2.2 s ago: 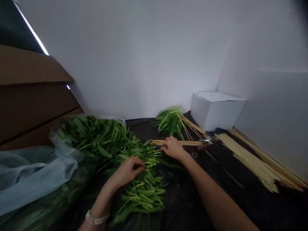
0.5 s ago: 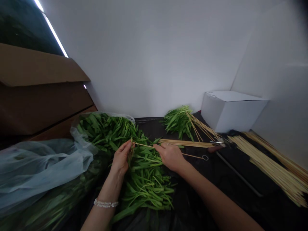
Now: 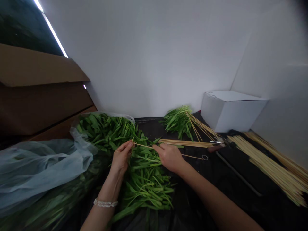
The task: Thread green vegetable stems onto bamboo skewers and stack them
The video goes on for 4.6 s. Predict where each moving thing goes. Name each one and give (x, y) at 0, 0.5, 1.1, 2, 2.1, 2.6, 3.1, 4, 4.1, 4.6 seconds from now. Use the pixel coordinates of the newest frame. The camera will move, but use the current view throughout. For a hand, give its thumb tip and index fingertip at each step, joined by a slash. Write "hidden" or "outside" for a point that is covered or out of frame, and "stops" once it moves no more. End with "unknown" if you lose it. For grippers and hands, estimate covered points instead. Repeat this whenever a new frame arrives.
bamboo skewer: (168, 151) (169, 152) (169, 152) (178, 143) (178, 143) (170, 144) (167, 151) stops
leafy green stem: (132, 149) (133, 149) (136, 149) (151, 131) (151, 130) (142, 141) (138, 152) stops
leafy green stem: hidden hidden hidden (149, 162) (148, 155) (132, 159) (132, 162) stops
left hand: (134, 143)/(132, 141) (135, 143)/(133, 144) (138, 144)/(137, 144) (157, 162)/(157, 163) (153, 154)/(152, 155) (132, 141)/(132, 139) (134, 142)/(134, 139) (137, 143)/(135, 139) (136, 143)/(134, 139) (134, 142)/(134, 141)
right hand: (160, 152)/(153, 147) (160, 153)/(153, 148) (159, 152)/(154, 150) (169, 138)/(165, 135) (170, 138)/(166, 134) (164, 143)/(159, 141) (160, 153)/(154, 148) stops

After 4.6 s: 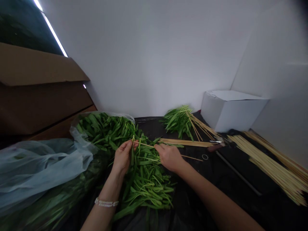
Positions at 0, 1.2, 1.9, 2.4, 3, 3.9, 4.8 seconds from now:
bamboo skewer: (168, 151) (168, 152) (167, 153) (165, 154) (167, 153) (178, 139) (168, 146)
leafy green stem: (139, 151) (138, 153) (138, 153) (138, 155) (141, 152) (167, 128) (139, 155)
leafy green stem: (132, 161) (133, 162) (133, 162) (133, 162) (135, 162) (164, 124) (145, 165)
leafy green stem: hidden hidden hidden hidden hidden (150, 159) (128, 143)
left hand: (134, 141)/(134, 141) (138, 144)/(137, 144) (141, 146)/(140, 146) (143, 148)/(142, 149) (139, 144)/(140, 144) (153, 161)/(155, 161) (132, 141)/(130, 140)
right hand: (161, 153)/(154, 147) (160, 154)/(154, 149) (159, 154)/(153, 150) (157, 155)/(152, 154) (159, 154)/(153, 148) (173, 134)/(168, 130) (160, 144)/(156, 143)

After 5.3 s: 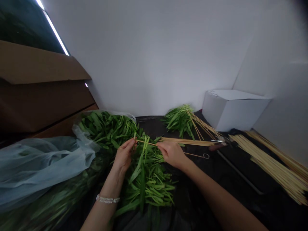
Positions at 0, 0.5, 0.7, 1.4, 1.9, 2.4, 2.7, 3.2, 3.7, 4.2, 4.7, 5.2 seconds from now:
bamboo skewer: (169, 149) (169, 149) (170, 149) (170, 149) (170, 149) (170, 150) (169, 150) (180, 136) (180, 140) (179, 142) stops
leafy green stem: (139, 160) (139, 160) (139, 160) (139, 160) (138, 160) (138, 160) (139, 161) (168, 123) (160, 127) (159, 130) stops
leafy green stem: (143, 170) (143, 170) (143, 170) (142, 170) (143, 170) (142, 170) (142, 170) (166, 121) (158, 125) (156, 127) (156, 128) (155, 129)
leafy green stem: (135, 144) (135, 144) (136, 144) (135, 143) (136, 144) (135, 145) (142, 147) (162, 120) (155, 126) (153, 128) (153, 128) (152, 130)
left hand: (137, 141)/(135, 138) (137, 141)/(136, 139) (138, 141)/(136, 139) (137, 141)/(136, 140) (138, 142)/(136, 140) (139, 143)/(137, 142) (144, 145)/(142, 145) (147, 150)/(145, 151) (157, 158)/(161, 154) (156, 159)/(158, 153) (153, 157)/(156, 157) (157, 161)/(158, 159)
right hand: (159, 148)/(155, 147) (160, 148)/(156, 147) (160, 148)/(156, 147) (160, 148)/(156, 147) (160, 149)/(156, 147) (160, 149)/(155, 148) (159, 150)/(155, 149) (176, 132)/(172, 129) (172, 134)/(168, 131) (171, 136)/(167, 132) stops

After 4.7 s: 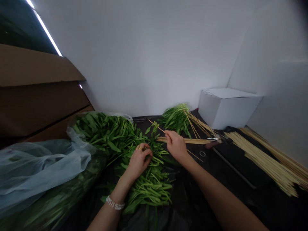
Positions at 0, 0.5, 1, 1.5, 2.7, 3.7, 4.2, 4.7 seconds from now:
bamboo skewer: (175, 141) (175, 141) (175, 137) (176, 136) (166, 148) (167, 149) stops
leafy green stem: (154, 130) (154, 131) (154, 128) (155, 146) (138, 158) stops
leafy green stem: (152, 128) (151, 129) (151, 127) (166, 154) (135, 165) stops
leafy green stem: (149, 128) (148, 130) (148, 126) (160, 128) (137, 147) stops
leafy green stem: hidden (149, 156) (125, 138) (122, 142) (131, 142) (132, 142) (132, 143) (135, 145)
left hand: (150, 157)/(153, 157) (154, 160)/(155, 159) (126, 139)/(126, 138) (123, 140)/(121, 139) (134, 141)/(134, 138) (134, 142)/(132, 138) (133, 141)/(133, 139) (138, 142)/(136, 142)
right hand: (167, 136)/(163, 132) (166, 136)/(162, 133) (170, 133)/(165, 129) (171, 134)/(166, 130) (159, 149)/(152, 145) stops

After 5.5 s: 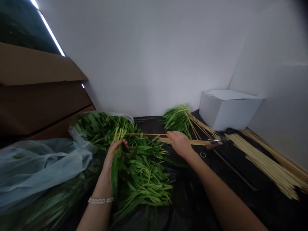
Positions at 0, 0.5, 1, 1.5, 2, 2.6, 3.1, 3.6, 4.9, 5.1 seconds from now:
bamboo skewer: (148, 134) (190, 123) hidden hidden hidden hidden hidden hidden hidden hidden
bamboo skewer: hidden hidden hidden (181, 140) (172, 134) (173, 143) (171, 152) (172, 152) (172, 155) (172, 155)
leafy green stem: hidden hidden hidden hidden (148, 169) (134, 148) (133, 152) (133, 153) (136, 154) (142, 154)
left hand: (124, 140)/(123, 137) (134, 141)/(134, 134) (136, 143)/(138, 137) (145, 156)/(147, 154) (150, 174)/(154, 170) (136, 141)/(135, 139) (135, 143)/(136, 140) (137, 142)/(138, 140) (143, 145)/(143, 147) (147, 147)/(146, 147)
right hand: (168, 136)/(167, 135) (191, 132)/(188, 129) (187, 133)/(184, 131) (176, 139)/(175, 140) (172, 136)/(168, 136) (163, 140)/(161, 140) (158, 151)/(151, 144) stops

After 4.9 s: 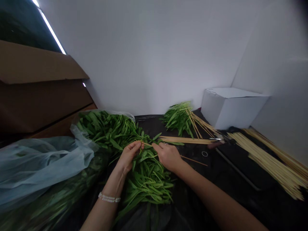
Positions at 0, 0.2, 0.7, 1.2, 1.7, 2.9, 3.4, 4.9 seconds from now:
bamboo skewer: (173, 154) (173, 154) (179, 151) (182, 149) (176, 146) (171, 151) (171, 151) (172, 154)
leafy green stem: (138, 153) (144, 153) (154, 139) (155, 140) (151, 141) (144, 150) (145, 150) (146, 152)
leafy green stem: hidden hidden (153, 160) (139, 143) (129, 142) (137, 146) (138, 146) (142, 149)
left hand: (144, 144)/(144, 145) (148, 145)/(147, 146) (159, 162)/(161, 158) (134, 142)/(133, 140) (125, 136)/(124, 134) (136, 140)/(136, 137) (137, 141)/(137, 138) (146, 145)/(144, 145)
right hand: (158, 151)/(152, 145) (158, 151)/(152, 145) (164, 147)/(160, 143) (167, 142)/(163, 139) (164, 141)/(159, 135) (158, 149)/(151, 143) stops

